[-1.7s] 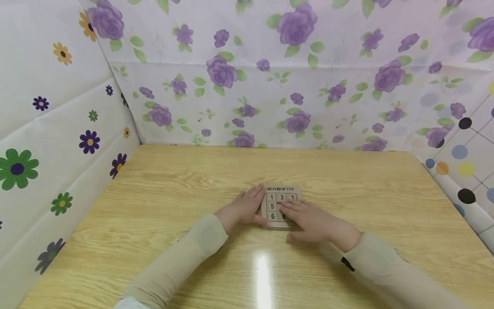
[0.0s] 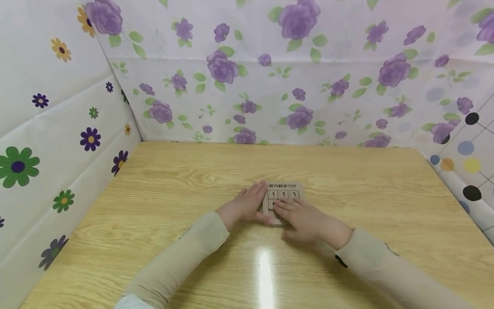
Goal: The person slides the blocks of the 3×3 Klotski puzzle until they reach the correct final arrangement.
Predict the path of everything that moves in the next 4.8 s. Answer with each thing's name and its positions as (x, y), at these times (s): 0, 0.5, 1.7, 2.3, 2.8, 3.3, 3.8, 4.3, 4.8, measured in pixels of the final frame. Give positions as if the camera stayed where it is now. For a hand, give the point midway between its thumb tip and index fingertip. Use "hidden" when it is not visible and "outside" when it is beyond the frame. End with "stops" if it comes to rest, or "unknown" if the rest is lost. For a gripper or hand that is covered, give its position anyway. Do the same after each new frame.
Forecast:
wooden number 4 tile: hidden hidden (294, 204) (294, 204) (294, 204) (295, 210) (295, 214) hidden hidden
wooden number 7 tile: hidden hidden (295, 214) (284, 213) stops
wooden number 8 tile: (285, 213) (285, 213) (274, 213) stops
right hand: (274, 219) (283, 220) (293, 226) (285, 227) (289, 217) (294, 225) (291, 225) (283, 216) (282, 216)

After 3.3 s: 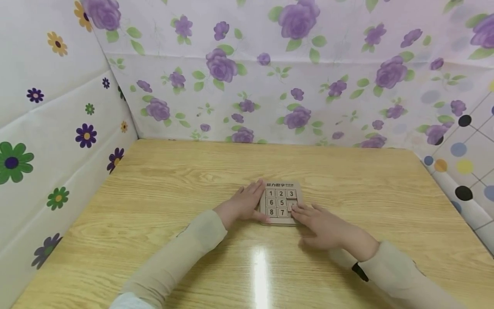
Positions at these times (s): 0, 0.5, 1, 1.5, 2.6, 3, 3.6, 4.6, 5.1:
wooden number 4 tile: (293, 209) (292, 213) hidden hidden hidden hidden hidden (292, 212) (282, 212)
wooden number 5 tile: (282, 203) (282, 203) (281, 202) hidden (292, 202) stops
wooden number 7 tile: (283, 212) (283, 212) (283, 212) (283, 212) hidden hidden (282, 212) (272, 212) (272, 212)
wooden number 8 tile: (272, 212) (272, 212) (272, 212) (272, 212) (272, 212) (271, 205) stops
right hand: (291, 224) (289, 223) (281, 215) (280, 215) (274, 225) (272, 220) (281, 220) (292, 222) (283, 224)

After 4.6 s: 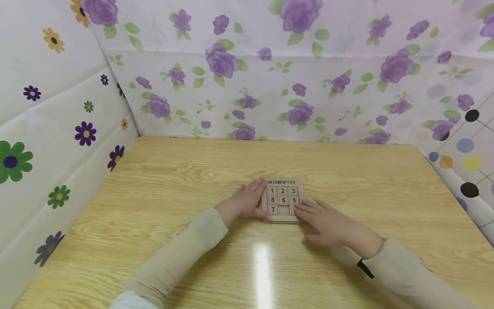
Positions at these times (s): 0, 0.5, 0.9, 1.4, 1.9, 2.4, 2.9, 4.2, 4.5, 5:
wooden number 4 tile: (294, 210) (284, 210) (284, 210) (284, 210) (284, 210) (284, 210) hidden hidden hidden (281, 210)
wooden number 5 tile: (294, 200) (294, 200) (294, 200) (295, 210) hidden hidden hidden hidden hidden hidden
wooden number 6 tile: (283, 200) (283, 200) (283, 200) (283, 200) (285, 201) (294, 201) hidden hidden hidden (295, 200)
wooden number 7 tile: (272, 209) (272, 209) (272, 209) (272, 209) (272, 209) (272, 209) (272, 209) (273, 201) stops
wooden number 8 tile: (272, 200) (272, 200) (272, 200) (272, 200) (272, 200) (272, 200) (274, 201) hidden hidden (284, 200)
right hand: (293, 221) (285, 222) (290, 215) (295, 224) (280, 215) (289, 213) (272, 215) (272, 215) (274, 214) (280, 223)

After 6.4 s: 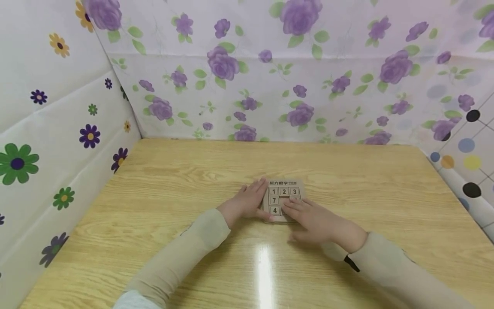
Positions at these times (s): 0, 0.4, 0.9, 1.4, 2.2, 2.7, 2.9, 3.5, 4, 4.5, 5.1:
wooden number 4 tile: (275, 210) (275, 210) (275, 210) (275, 206) (274, 200) stops
wooden number 6 tile: (296, 200) (296, 200) (296, 200) (296, 200) (296, 200) (296, 200) (296, 200) (296, 200) (296, 200) (294, 201) (285, 200)
wooden number 7 tile: (274, 201) (275, 201) (285, 201) (285, 200) (285, 200) (285, 200) (285, 200) (285, 202) (286, 211) stops
wooden number 8 tile: (286, 209) (286, 210) (286, 210) (286, 210) (286, 210) (276, 211) stops
right hand: (281, 219) (275, 215) (282, 217) (275, 222) (288, 220) (277, 222) (277, 220) (285, 216) (288, 226) (290, 214) (293, 222)

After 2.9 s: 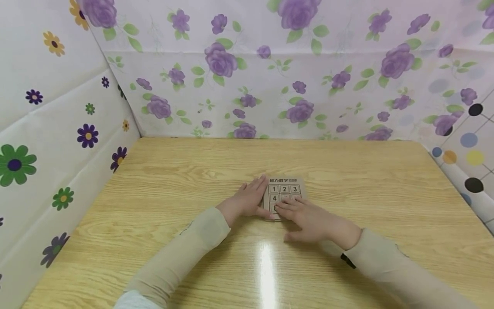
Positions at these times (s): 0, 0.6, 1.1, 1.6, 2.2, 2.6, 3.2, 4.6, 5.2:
wooden number 5 tile: hidden hidden hidden hidden (296, 208) (295, 200) stops
wooden number 6 tile: (296, 198) (296, 198) (296, 198) (294, 198) (285, 198) stops
wooden number 7 tile: (286, 198) (285, 200) (286, 209) (286, 208) (286, 208) (286, 208) (286, 208) hidden hidden
wooden number 8 tile: (276, 208) (276, 208) (276, 208) (276, 208) (276, 208) (276, 208) (276, 208) (286, 208) (286, 208)
right hand: (277, 218) (285, 214) (288, 224) (290, 212) (293, 220) (294, 215) (283, 221) (286, 220) (275, 213)

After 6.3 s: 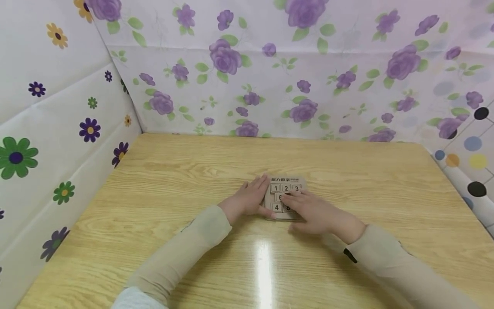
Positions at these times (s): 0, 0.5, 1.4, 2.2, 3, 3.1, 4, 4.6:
wooden number 8 tile: (288, 208) (288, 208) (288, 208) (288, 197) (287, 197) (287, 197) (287, 197) (295, 198)
right hand: (282, 210) (283, 215) (291, 214) (288, 212) (288, 221) (289, 218) (295, 218) (292, 211)

